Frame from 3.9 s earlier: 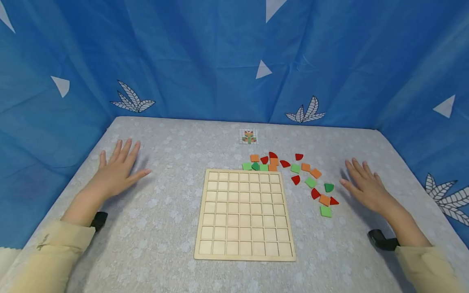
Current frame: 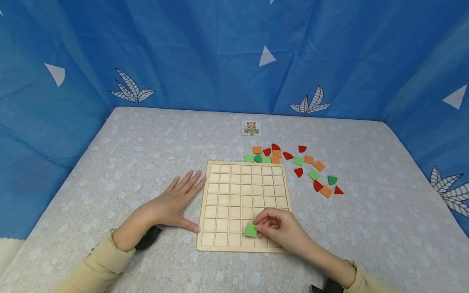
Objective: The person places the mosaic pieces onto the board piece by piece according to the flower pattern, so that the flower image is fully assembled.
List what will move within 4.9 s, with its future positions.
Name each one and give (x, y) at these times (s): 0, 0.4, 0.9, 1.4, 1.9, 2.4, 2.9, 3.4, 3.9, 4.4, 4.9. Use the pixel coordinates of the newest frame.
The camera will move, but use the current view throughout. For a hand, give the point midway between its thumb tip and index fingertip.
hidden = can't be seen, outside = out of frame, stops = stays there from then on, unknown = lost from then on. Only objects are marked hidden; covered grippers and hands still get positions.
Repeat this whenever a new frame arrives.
light green square tile: (251, 230) (249, 235) (249, 239) stops
light green square tile: (314, 174) (314, 174) (314, 174) (314, 174) (314, 174) (314, 174) (314, 174) (312, 174) (312, 175) (312, 174) (303, 173)
right hand: (254, 229) (252, 235) (250, 241) (251, 240) (270, 210) (316, 173) (323, 174) (316, 176) (317, 174) (317, 171) (308, 170)

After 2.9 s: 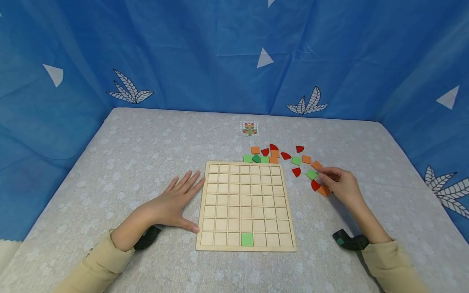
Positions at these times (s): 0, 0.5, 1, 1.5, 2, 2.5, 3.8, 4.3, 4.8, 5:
light green square tile: (311, 174) (310, 173) (310, 175) (309, 174) (301, 172) (260, 201) (247, 226) stops
right hand: (321, 173) (314, 176) (314, 174) (315, 171) (306, 170) (265, 200) (248, 225) (252, 215) (297, 156) (298, 160)

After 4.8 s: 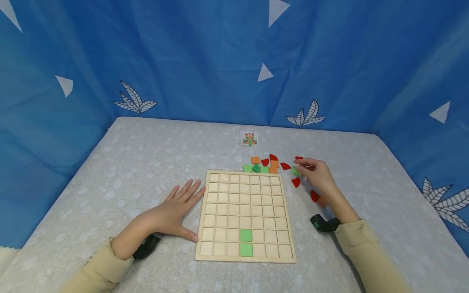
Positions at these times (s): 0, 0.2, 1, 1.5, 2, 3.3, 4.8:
light green square tile: (295, 171) (295, 171) (296, 169) (296, 168) (287, 170) (246, 218) (246, 221)
right hand: (296, 165) (297, 169) (297, 171) (300, 166) (291, 167) (248, 218) (320, 192)

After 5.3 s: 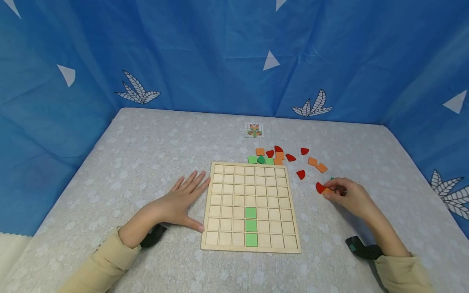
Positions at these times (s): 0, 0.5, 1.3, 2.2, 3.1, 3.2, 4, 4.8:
orange square tile: (328, 192) (326, 191) (324, 192) (295, 194) (266, 222) (265, 224) stops
right hand: (327, 192) (326, 193) (322, 194) (297, 195) (267, 221) (266, 224) (282, 204) (301, 176)

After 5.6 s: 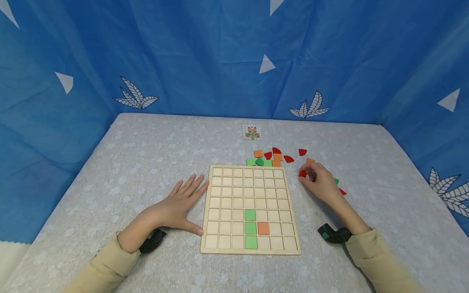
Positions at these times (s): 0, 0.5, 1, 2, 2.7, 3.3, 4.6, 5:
red quarter-circle tile: (303, 173) (303, 171) (297, 169) (263, 208) (263, 216) stops
right hand: (302, 176) (301, 172) (296, 171) (265, 208) (260, 215) (268, 202) (320, 193) (318, 194)

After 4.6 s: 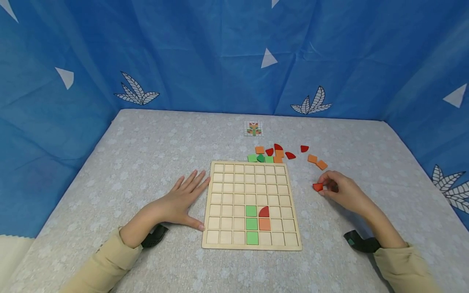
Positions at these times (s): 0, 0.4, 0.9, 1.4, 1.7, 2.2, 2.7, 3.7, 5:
red quarter-circle tile: (318, 186) (316, 187) (312, 190) (297, 196) (286, 205) (278, 217) (275, 223) stops
right hand: (322, 190) (319, 191) (312, 187) (297, 197) (288, 206) (281, 217) (280, 223) (277, 226) (339, 179)

